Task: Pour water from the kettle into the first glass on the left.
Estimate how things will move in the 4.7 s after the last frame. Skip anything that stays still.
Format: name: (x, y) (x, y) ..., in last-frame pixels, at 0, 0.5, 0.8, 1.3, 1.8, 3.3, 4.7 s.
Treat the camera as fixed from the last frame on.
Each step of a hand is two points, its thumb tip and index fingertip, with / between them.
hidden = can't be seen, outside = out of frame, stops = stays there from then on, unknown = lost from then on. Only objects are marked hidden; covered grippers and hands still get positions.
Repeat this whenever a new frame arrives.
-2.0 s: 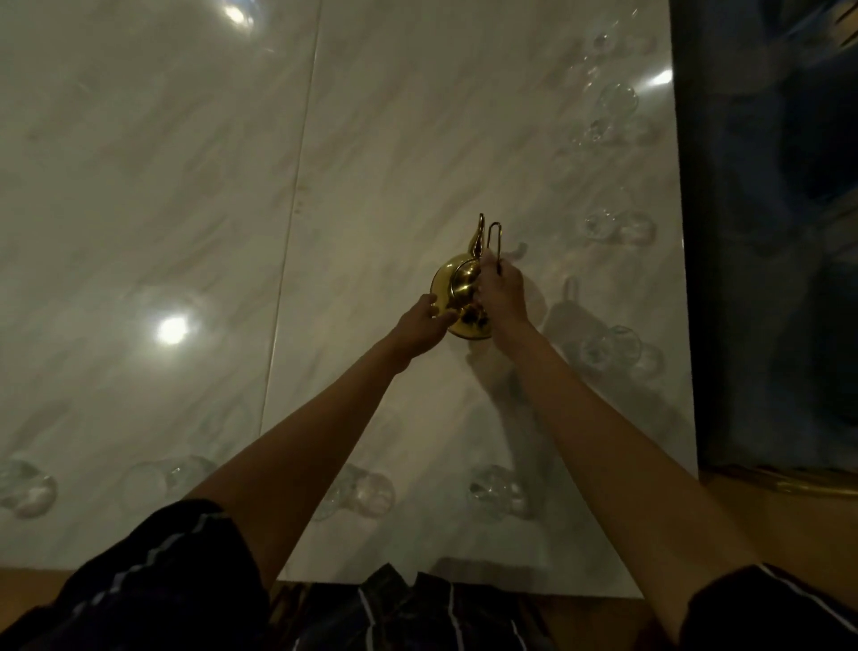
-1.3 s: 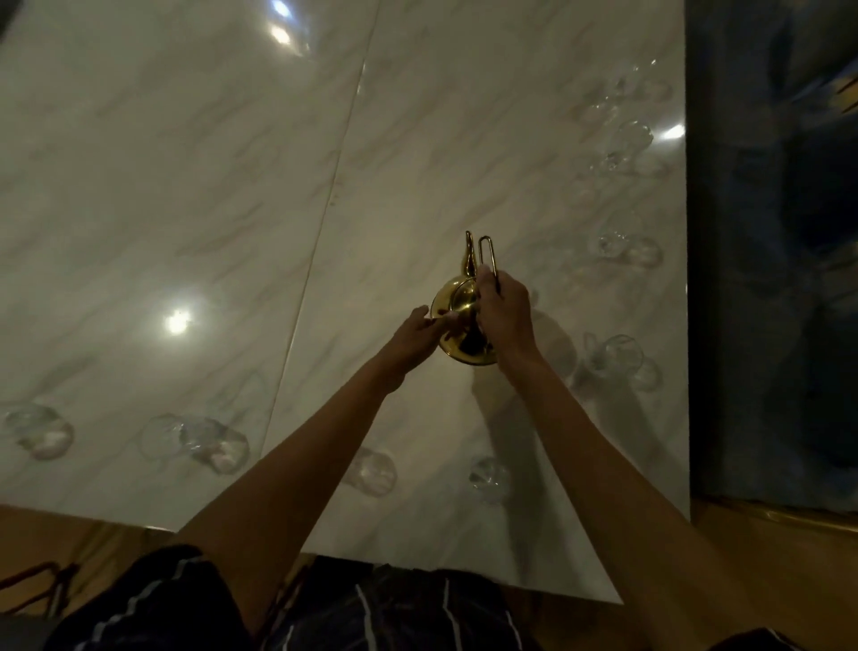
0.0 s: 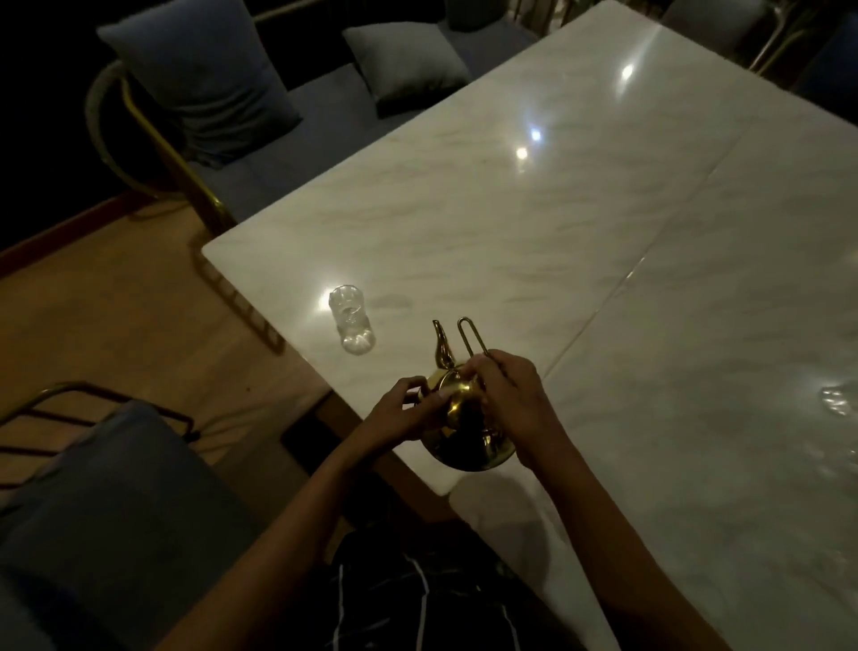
golden kettle: (465, 417) (395, 379) (387, 367) (363, 345) (370, 350) (366, 357) (367, 358)
left hand: (443, 388)/(429, 376) (372, 352)/(365, 352) (366, 341)/(366, 346) (351, 320)/(356, 332) (360, 327)/(362, 340) stops
right hand: (478, 357)/(459, 375) (386, 315)/(372, 328) (369, 296)/(361, 307) (348, 274)/(342, 283) (353, 276)/(346, 287) (348, 284)/(341, 294) (347, 282)/(341, 292)

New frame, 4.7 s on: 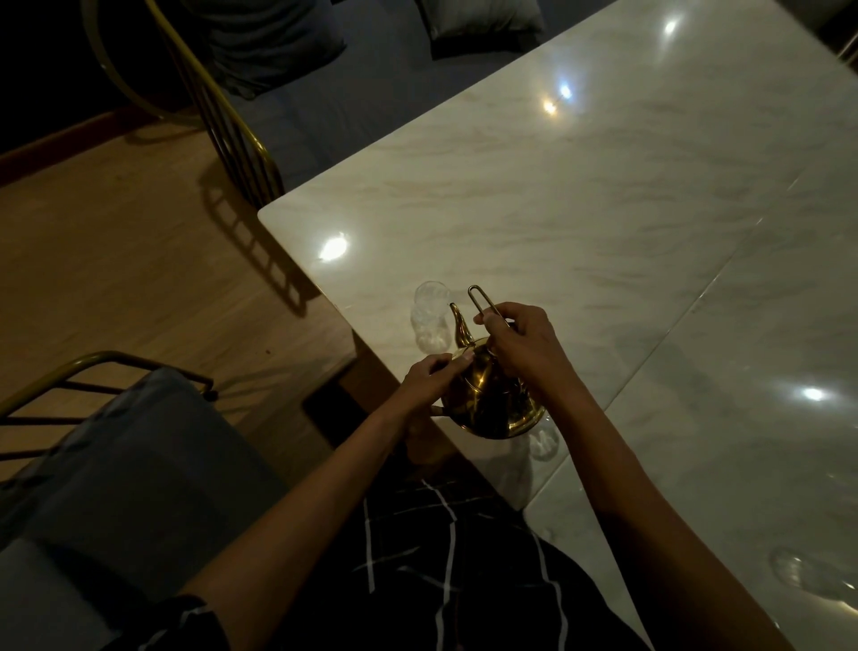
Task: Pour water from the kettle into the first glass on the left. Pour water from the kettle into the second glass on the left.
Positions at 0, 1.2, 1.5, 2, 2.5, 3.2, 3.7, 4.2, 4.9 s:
golden kettle: (489, 389) (478, 385) (482, 390) (535, 457) (601, 524) (614, 540) stops
left hand: (471, 353)/(462, 359) (463, 349)/(452, 354) (470, 352)/(449, 346) (523, 422)/(497, 400) (587, 479)/(565, 472) (608, 490)/(575, 492) (595, 487)/(576, 494) stops
right hand: (488, 309)/(474, 317) (485, 313)/(469, 320) (505, 324)/(488, 330) (585, 399)/(563, 404) (641, 466)/(624, 470) (643, 466)/(626, 470) (647, 467)/(626, 467) (644, 466)/(624, 466) (639, 466)/(622, 467)

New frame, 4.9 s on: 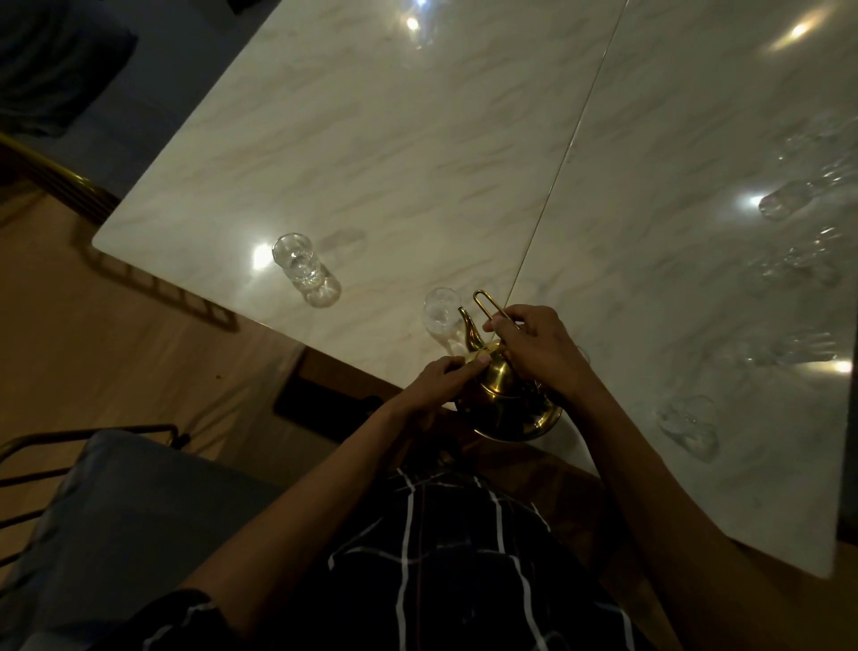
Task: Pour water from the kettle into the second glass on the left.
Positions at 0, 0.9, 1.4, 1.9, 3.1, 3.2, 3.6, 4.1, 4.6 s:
golden kettle: (505, 392) (505, 395) (506, 394) (505, 396) (499, 395) (496, 395) (529, 412) (604, 461) (630, 479)
left hand: (482, 356)/(480, 369) (481, 358)/(479, 370) (483, 356)/(481, 369) (480, 356)/(479, 369) (482, 358)/(476, 373) (486, 357)/(479, 376) (516, 378)/(498, 380) (602, 422)/(568, 419) (617, 436)/(597, 445)
right hand: (494, 315)/(482, 324) (493, 317)/(481, 327) (495, 317)/(483, 326) (492, 319)/(480, 328) (491, 321)/(477, 331) (495, 325)/(482, 334) (550, 353)/(535, 360) (643, 403)/(628, 410) (668, 415)/(648, 418)

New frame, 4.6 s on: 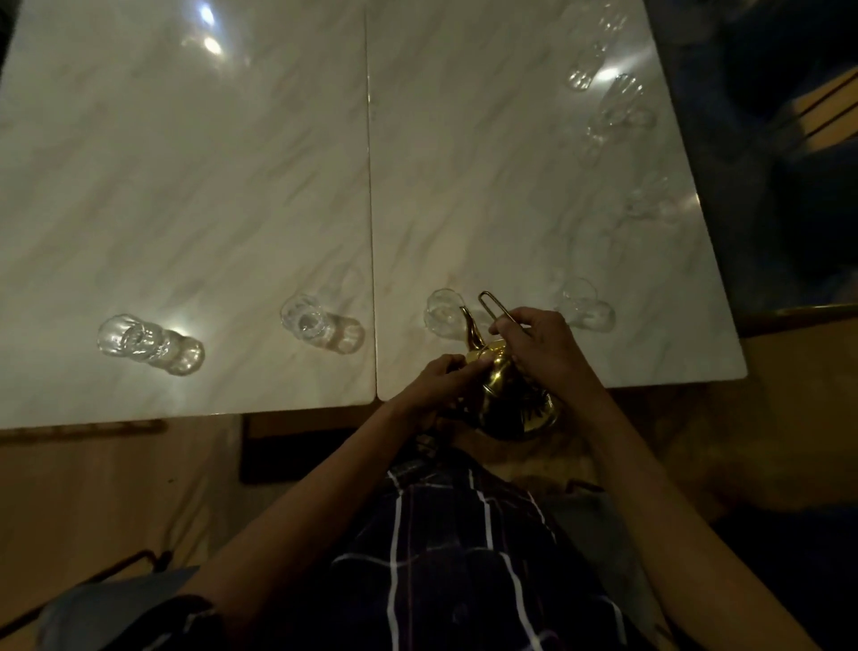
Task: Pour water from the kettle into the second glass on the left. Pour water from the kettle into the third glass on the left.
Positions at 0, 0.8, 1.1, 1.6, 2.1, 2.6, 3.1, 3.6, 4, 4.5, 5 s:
right hand: (502, 320)/(489, 331) (498, 315)/(487, 326) (503, 314)/(492, 326) (499, 313)/(488, 324) (497, 314)/(486, 325) (494, 315)/(483, 326) (494, 315)/(484, 327) (497, 310)/(486, 323) (495, 310)/(485, 323) (489, 312)/(477, 324) (482, 312)/(472, 326)

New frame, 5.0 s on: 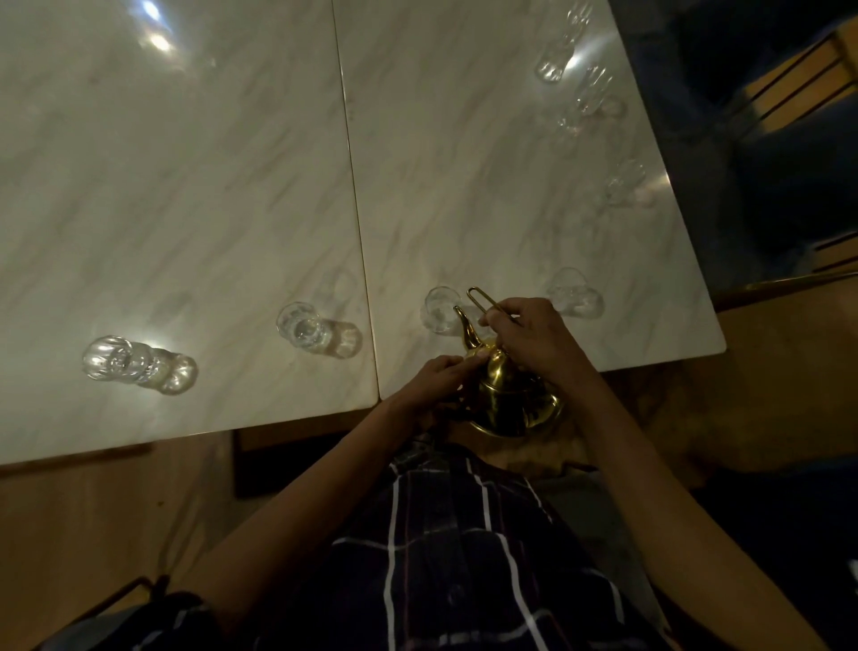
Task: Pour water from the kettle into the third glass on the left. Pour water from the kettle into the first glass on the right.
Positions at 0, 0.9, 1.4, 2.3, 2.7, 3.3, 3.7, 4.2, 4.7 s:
golden kettle: (507, 388) (498, 376) (588, 357) (664, 350) (667, 351) stops
left hand: (484, 351)/(483, 373) (493, 343)/(478, 352) (574, 326)/(551, 334) (631, 321)/(617, 344) (632, 322)/(619, 343) (637, 322)/(624, 344) stops
right hand: (490, 309)/(480, 323) (520, 314)/(502, 321) (617, 292)/(598, 299) (666, 279)/(652, 289) (670, 278)/(654, 289) stops

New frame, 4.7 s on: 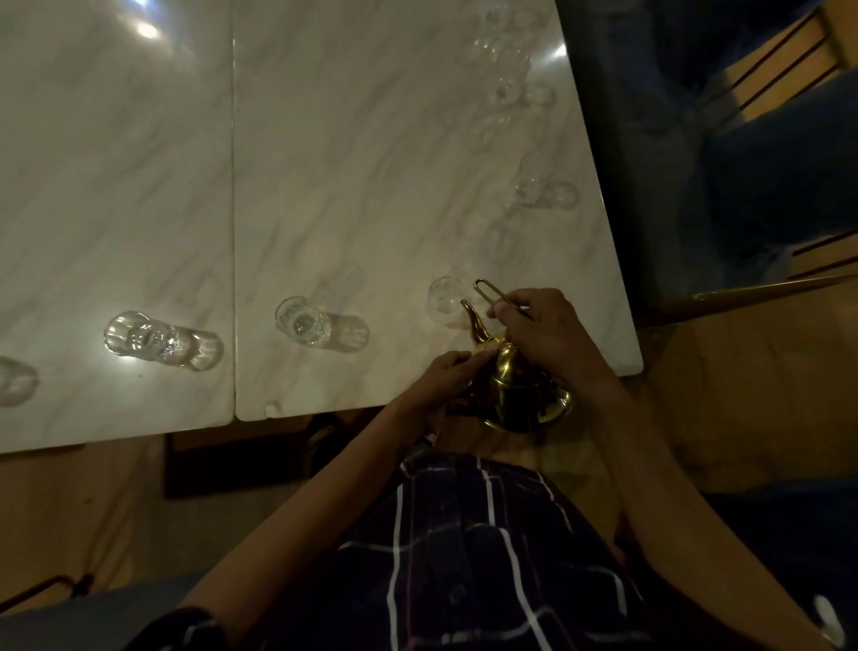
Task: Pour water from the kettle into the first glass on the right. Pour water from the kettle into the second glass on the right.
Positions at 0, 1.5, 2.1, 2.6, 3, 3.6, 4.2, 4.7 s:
golden kettle: (516, 384) (517, 383) (520, 380) (520, 378) (518, 378) (499, 371) (498, 349) (600, 280)
left hand: (494, 344)/(492, 370) (492, 343)/(492, 368) (494, 339)/(494, 365) (492, 338)/(495, 364) (494, 339)/(495, 367) (484, 338)/(478, 362) (489, 329)/(480, 327) (576, 259)/(552, 255)
right hand: (498, 301)/(490, 313) (498, 298)/(488, 311) (499, 295)/(491, 308) (498, 293)/(490, 306) (498, 295)/(491, 310) (495, 301)/(482, 310) (522, 283)/(505, 288) (636, 193)/(619, 198)

